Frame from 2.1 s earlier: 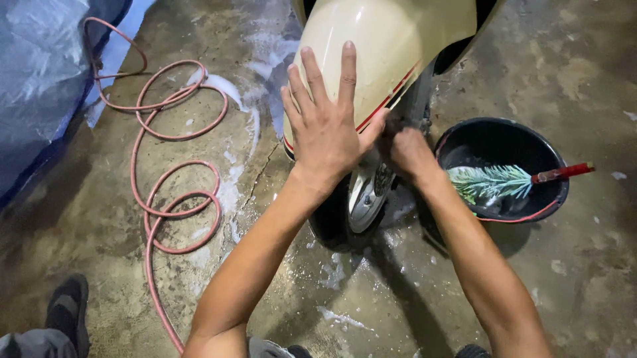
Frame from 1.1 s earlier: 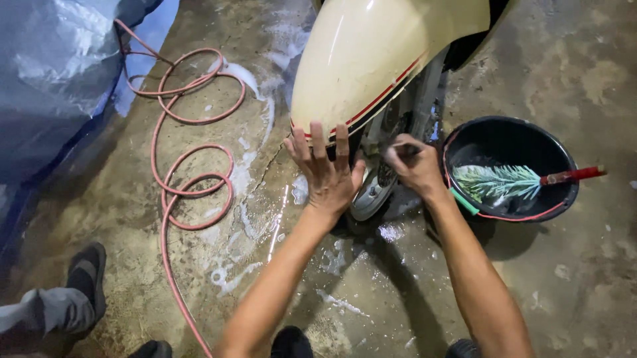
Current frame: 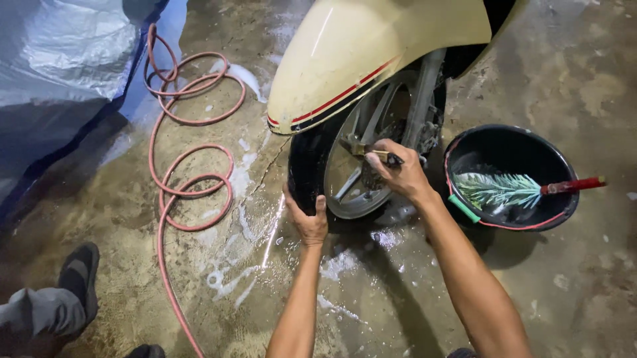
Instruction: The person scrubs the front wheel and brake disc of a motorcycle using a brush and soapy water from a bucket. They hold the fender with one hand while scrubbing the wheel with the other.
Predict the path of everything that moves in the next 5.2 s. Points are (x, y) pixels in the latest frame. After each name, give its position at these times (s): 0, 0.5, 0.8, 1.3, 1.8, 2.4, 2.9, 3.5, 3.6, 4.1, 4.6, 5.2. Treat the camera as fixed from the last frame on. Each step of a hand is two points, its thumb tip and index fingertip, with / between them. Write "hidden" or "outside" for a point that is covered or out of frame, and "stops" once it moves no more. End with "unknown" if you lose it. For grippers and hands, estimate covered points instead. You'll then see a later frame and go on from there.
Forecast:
small wooden-handled paintbrush: (370, 152) (392, 138) (399, 115) (407, 112) (409, 122) (410, 116) (374, 136) (372, 120) (375, 132) (373, 138) (371, 138) (371, 124)
motorcycle front wheel: (363, 157) (373, 156) (374, 155) (374, 156) (373, 155) (376, 154) (377, 152) stops
left hand: (327, 198)/(287, 185) (327, 147)/(298, 131) (326, 161)/(286, 143) (324, 153)/(296, 147) (316, 155)/(280, 143) (332, 138)/(302, 131) (321, 136)/(317, 139) (330, 146)/(330, 117) (327, 144)/(328, 116) (330, 153)/(329, 120) stops
right hand: (370, 157)/(371, 152) (383, 145)/(383, 138) (386, 121)/(392, 122) (397, 122)/(403, 121) (402, 132)/(414, 139) (399, 116)/(408, 126) (374, 146)/(375, 141) (367, 125)/(368, 124) (369, 138)/(369, 133) (378, 150)/(371, 140) (384, 144)/(373, 137) (369, 132)/(367, 127)

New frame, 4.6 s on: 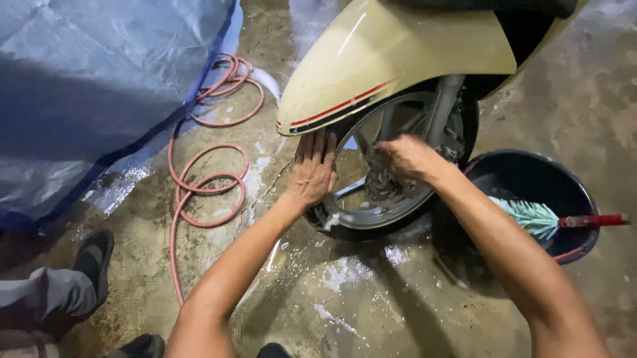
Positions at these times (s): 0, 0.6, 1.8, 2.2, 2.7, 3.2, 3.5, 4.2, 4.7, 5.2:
small wooden-handled paintbrush: (376, 152) (375, 140) (372, 158) (379, 152) (364, 165) (348, 190) (361, 214) (349, 218) (416, 190) (420, 185)
left hand: (334, 170)/(336, 135) (331, 168)/(335, 135) (327, 168)/(331, 135) (326, 166)/(330, 134) (326, 167)/(326, 137) (323, 165)/(324, 140) (322, 168)/(324, 142) stops
right hand: (388, 160)/(378, 151) (373, 146)/(371, 142) (375, 164)/(371, 154) (379, 167)/(376, 154) (369, 166)/(369, 161) (351, 194)/(355, 189) (350, 210)/(351, 204) (342, 216)/(345, 207) (402, 186)/(409, 183) (403, 173)/(411, 169)

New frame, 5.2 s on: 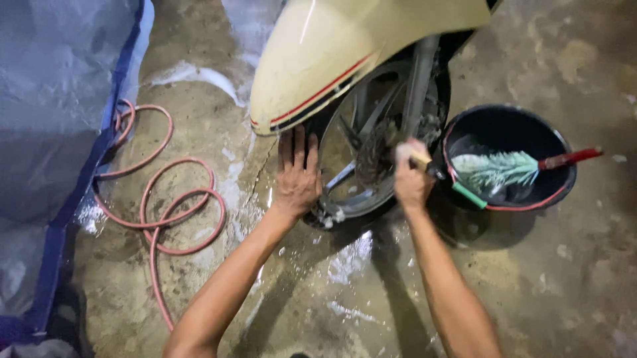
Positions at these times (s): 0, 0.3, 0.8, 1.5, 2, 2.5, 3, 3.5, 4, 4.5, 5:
small wooden-handled paintbrush: (416, 159) (411, 164) (407, 162) (416, 125) (416, 124) (390, 163) (458, 131) (450, 117) (450, 118) (440, 137) (432, 174)
left hand: (316, 162)/(315, 133) (315, 161)/(316, 133) (315, 161)/(314, 131) (325, 153)/(331, 123) (335, 152)/(340, 118) (359, 155)/(369, 125) (375, 75)/(374, 14) (372, 70)/(367, 18) (370, 72)/(367, 20) stops
right hand: (397, 150)/(404, 144) (393, 152)/(396, 150) (392, 165)/(391, 166) (407, 136)/(410, 135) (399, 144)/(398, 141) (390, 164)/(388, 157) (444, 130)/(438, 129) (438, 124)/(430, 123) (437, 125)/(429, 124) (429, 145)/(424, 150) (426, 173)/(426, 169)

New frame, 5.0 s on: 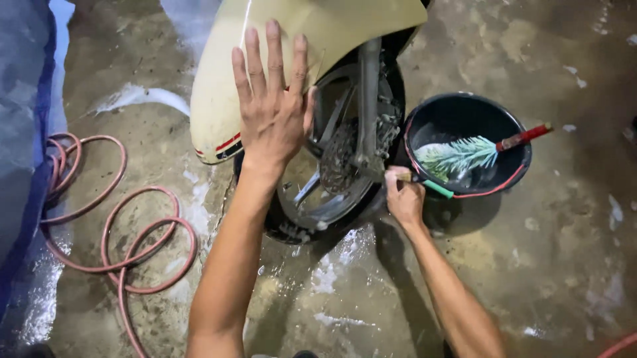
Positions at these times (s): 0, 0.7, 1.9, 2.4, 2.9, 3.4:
small wooden-handled paintbrush: (398, 175) (355, 211) (359, 196) (369, 191) (371, 176) (375, 167)
right hand: (392, 175)/(392, 170) (349, 203)/(348, 195) (350, 189)/(348, 179) (358, 185)/(358, 176) (360, 168)/(359, 162) (368, 167)/(367, 158)

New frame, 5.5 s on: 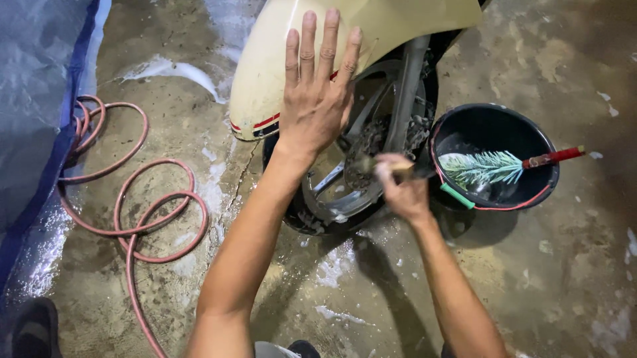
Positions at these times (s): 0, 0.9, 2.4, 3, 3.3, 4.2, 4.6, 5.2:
small wooden-handled paintbrush: (392, 167) (385, 168) (387, 183) (389, 193) (382, 198) (396, 173) (392, 168) (407, 152)
right hand: (382, 165)/(379, 158) (369, 169)/(367, 160) (371, 184)/(369, 174) (374, 192)/(373, 184) (371, 192)/(370, 184) (384, 170)/(384, 158) (379, 170)/(378, 159) (392, 148)/(389, 146)

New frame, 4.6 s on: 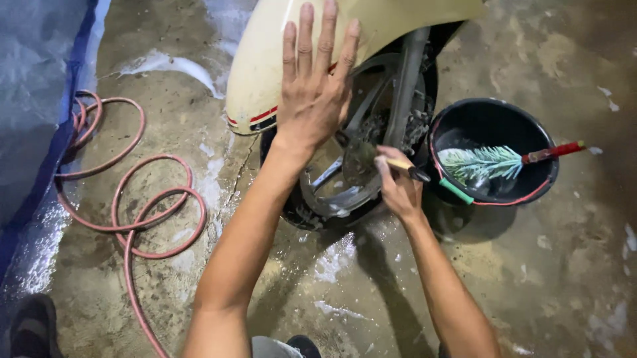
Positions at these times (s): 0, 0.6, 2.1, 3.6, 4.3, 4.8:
small wooden-handled paintbrush: (391, 162) (406, 146) (369, 195) (396, 159) (385, 189) (383, 159)
right hand: (378, 164)/(377, 153) (391, 142)/(388, 140) (367, 198)/(363, 190) (384, 151)/(384, 144) (370, 183)/(370, 172) (370, 155)/(369, 144)

